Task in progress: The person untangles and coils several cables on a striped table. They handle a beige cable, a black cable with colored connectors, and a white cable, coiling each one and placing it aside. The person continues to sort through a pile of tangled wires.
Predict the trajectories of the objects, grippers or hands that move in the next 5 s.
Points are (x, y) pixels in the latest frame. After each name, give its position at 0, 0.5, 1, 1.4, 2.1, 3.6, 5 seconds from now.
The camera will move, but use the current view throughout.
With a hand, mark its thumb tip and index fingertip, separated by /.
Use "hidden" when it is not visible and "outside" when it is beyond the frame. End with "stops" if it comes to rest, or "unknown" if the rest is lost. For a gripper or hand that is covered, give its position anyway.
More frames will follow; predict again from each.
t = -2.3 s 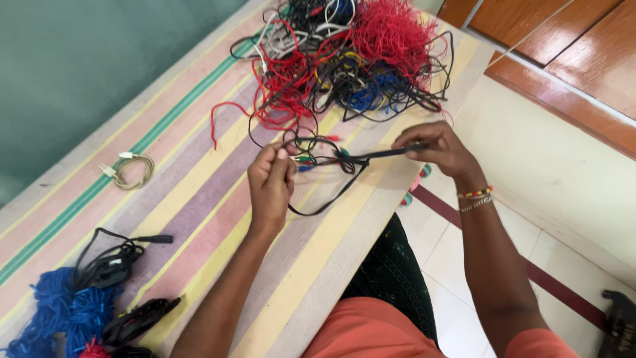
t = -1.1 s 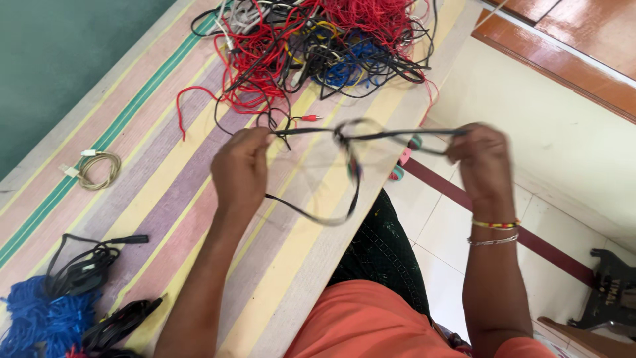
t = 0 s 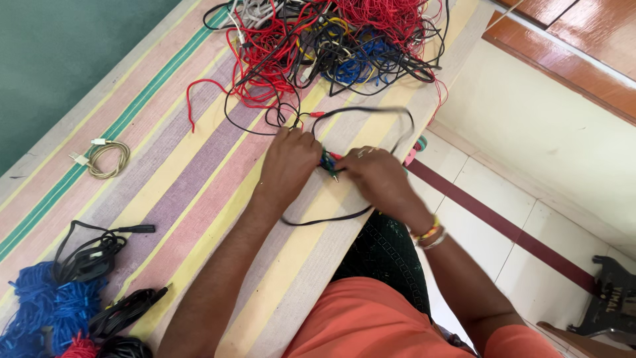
black cable with colored connectors: (333, 166) (349, 171) (348, 174) (352, 174) (326, 146) (368, 145) (357, 144)
left hand: (308, 153)/(310, 152) (320, 154)/(327, 140) (351, 132)/(372, 142) (364, 161)/(374, 167) (296, 76)/(310, 65) (341, 116)/(344, 135) (368, 145)/(364, 170)
right hand: (343, 175)/(339, 168) (408, 128)/(403, 121) (376, 138)/(368, 126) (376, 137)/(377, 127) (343, 165)/(334, 166) (396, 126)/(472, 77) (388, 115)/(396, 125)

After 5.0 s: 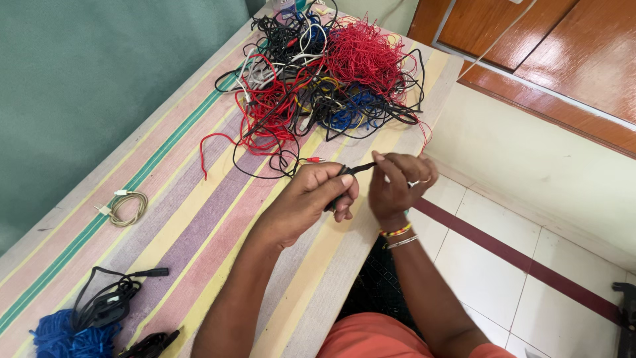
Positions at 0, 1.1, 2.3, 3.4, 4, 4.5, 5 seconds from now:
black cable with colored connectors: (345, 179) (355, 182) (317, 161) (332, 156) (371, 184) (267, 139) (344, 160)
left hand: (351, 178)/(351, 199) (357, 200)/(368, 208) (314, 154)/(331, 132) (340, 168)/(335, 166) (373, 208)/(384, 207) (277, 136)/(283, 105) (351, 174)/(359, 169)
right hand: (371, 153)/(377, 160) (375, 136)/(373, 152) (339, 194)/(346, 184) (384, 196)/(383, 185) (388, 142)/(387, 135) (359, 212)/(354, 216) (392, 159)/(409, 150)

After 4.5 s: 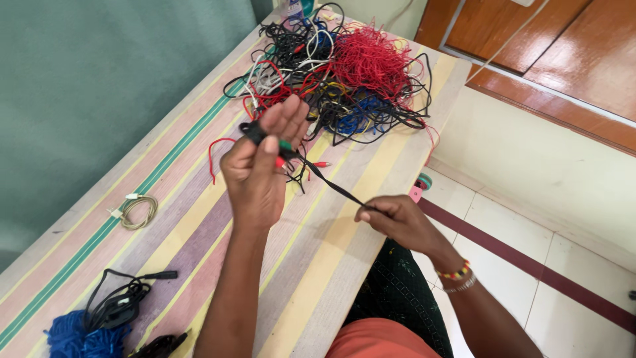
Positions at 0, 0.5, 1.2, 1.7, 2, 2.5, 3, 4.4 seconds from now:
black cable with colored connectors: (270, 141) (346, 161) (334, 156) (327, 155) (344, 163) (378, 211) (288, 141) (309, 140)
left hand: (280, 138)/(285, 107) (353, 175)/(361, 170) (341, 181)/(343, 172) (340, 181)/(336, 174) (354, 190)/(347, 186) (378, 240)/(389, 240) (311, 146)/(315, 137) (294, 143)/(310, 148)
right hand: (362, 213)/(357, 217) (393, 160)/(410, 151) (370, 190)/(371, 186) (369, 187)/(375, 183) (393, 183)/(399, 176) (392, 175)/(382, 175) (359, 224)/(353, 222) (357, 199)/(353, 181)

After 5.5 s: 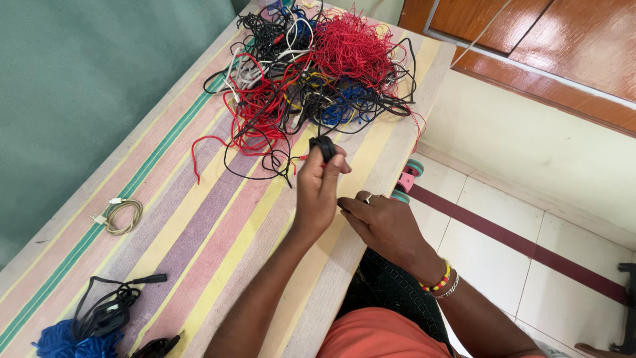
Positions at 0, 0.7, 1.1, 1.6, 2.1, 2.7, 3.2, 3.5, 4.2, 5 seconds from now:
black cable with colored connectors: (323, 149) (346, 180) (352, 202) (344, 213) (345, 210) (348, 223) (346, 218) (344, 215) (336, 211) (334, 209)
left hand: (340, 155)/(343, 159) (353, 166)/(355, 187) (354, 180)/(357, 201) (344, 177)/(350, 216) (355, 214)/(347, 189) (347, 225)/(350, 212) (345, 214)/(349, 204) (342, 210)/(347, 201) (335, 203)/(337, 199) (336, 204)/(338, 198)
right hand: (346, 214)/(343, 204) (361, 211)/(363, 198) (363, 221)/(359, 188) (355, 217)/(349, 199) (358, 210)/(351, 194) (368, 197)/(362, 191) (360, 196)/(352, 195) (360, 193)/(356, 192) (363, 196)/(352, 183) (347, 221)/(344, 206)

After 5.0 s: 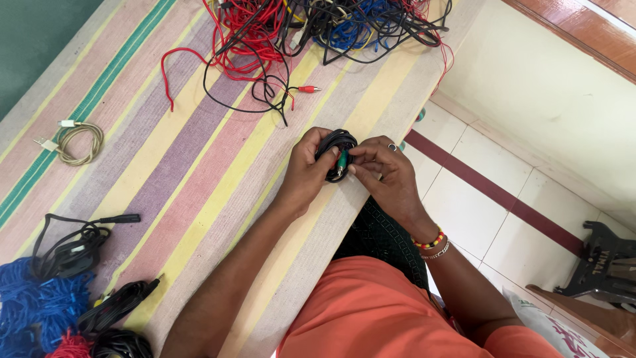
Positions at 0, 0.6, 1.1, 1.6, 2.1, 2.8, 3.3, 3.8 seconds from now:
black cable with colored connectors: (336, 155) (335, 155) (337, 156) (337, 153) (341, 156) (350, 148) (311, 98) (82, 176)
left hand: (337, 149)/(341, 142) (334, 155)/(341, 147) (340, 154)/(343, 147) (324, 150)/(338, 128) (340, 146)/(343, 139) (345, 149)/(346, 139) (344, 154)/(348, 139) (367, 175)/(362, 155)
right hand: (350, 171)/(349, 153) (351, 175)/(341, 151) (343, 173)/(337, 160) (357, 182)/(356, 179) (368, 155)/(368, 146) (358, 148)/(356, 123) (322, 98)/(318, 68) (85, 168)/(77, 153)

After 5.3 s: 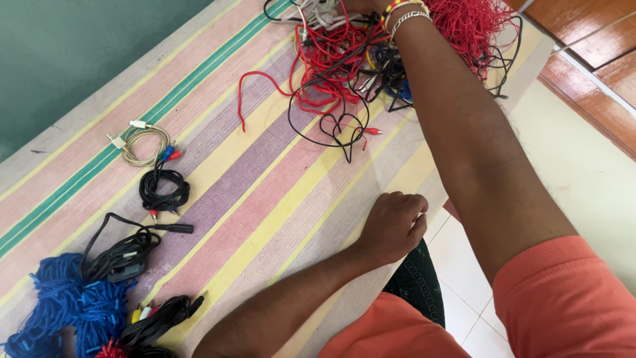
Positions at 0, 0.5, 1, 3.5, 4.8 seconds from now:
white cable: hidden hidden (472, 54) (450, 228) (430, 198)
left hand: (423, 217)/(422, 215) (422, 215)/(420, 215) (403, 198)/(407, 188) (446, 246)/(453, 259) (421, 153)/(432, 138)

